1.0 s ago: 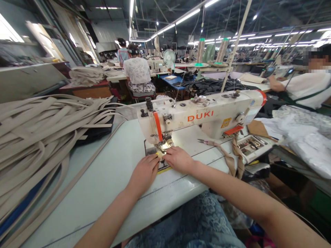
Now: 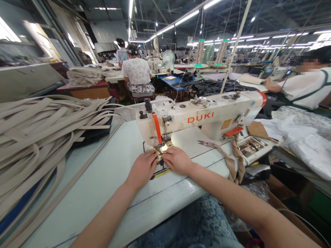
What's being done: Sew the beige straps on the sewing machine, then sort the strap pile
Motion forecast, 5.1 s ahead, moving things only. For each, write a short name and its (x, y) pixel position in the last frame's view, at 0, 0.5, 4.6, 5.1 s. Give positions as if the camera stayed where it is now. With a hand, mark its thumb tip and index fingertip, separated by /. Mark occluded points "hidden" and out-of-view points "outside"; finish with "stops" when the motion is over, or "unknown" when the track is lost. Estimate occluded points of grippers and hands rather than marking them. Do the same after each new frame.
left hand: (157, 159)/(160, 155) (157, 157)/(160, 154) (159, 158)/(160, 155) (150, 152)/(156, 152)

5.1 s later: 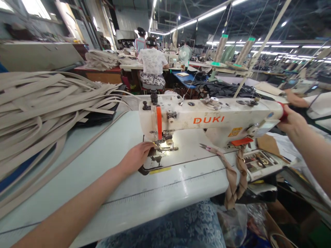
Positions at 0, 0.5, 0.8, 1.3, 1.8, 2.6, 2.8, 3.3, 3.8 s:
beige strap: (157, 146) (138, 138) (126, 132) (128, 132) (123, 133) (122, 135) stops
thread snips: (207, 148) (207, 148) (207, 148) (207, 148) (207, 148) (207, 147) (205, 147) (203, 149) (196, 152)
left hand: (149, 146)/(155, 146) (153, 136)/(157, 137) (144, 151)/(145, 151) (142, 157)/(152, 154) (151, 152)/(153, 150) (151, 149)/(152, 151) (153, 151)/(154, 152) (150, 148)/(152, 151) (152, 151)/(153, 150)

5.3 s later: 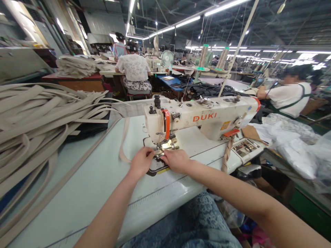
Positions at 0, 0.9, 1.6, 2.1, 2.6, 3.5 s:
beige strap: (122, 147) (121, 144) (123, 142) stops
thread snips: (160, 156) hidden (211, 142) stops
left hand: (153, 152)/(154, 154) (158, 164)/(157, 164) (156, 153)/(159, 155) (156, 153)/(159, 155) (156, 152)/(159, 154) (156, 150)/(158, 152)
right hand: (160, 157)/(165, 157) (199, 148)/(198, 143) (163, 158)/(161, 156) (163, 158)/(161, 156) (164, 157)/(162, 156) (165, 157)/(164, 158)

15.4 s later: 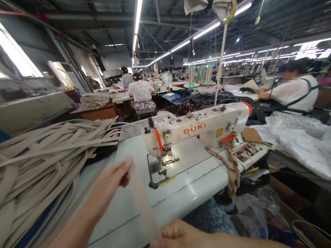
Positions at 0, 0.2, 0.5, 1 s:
beige strap: hidden (163, 207) (169, 205) (169, 199)

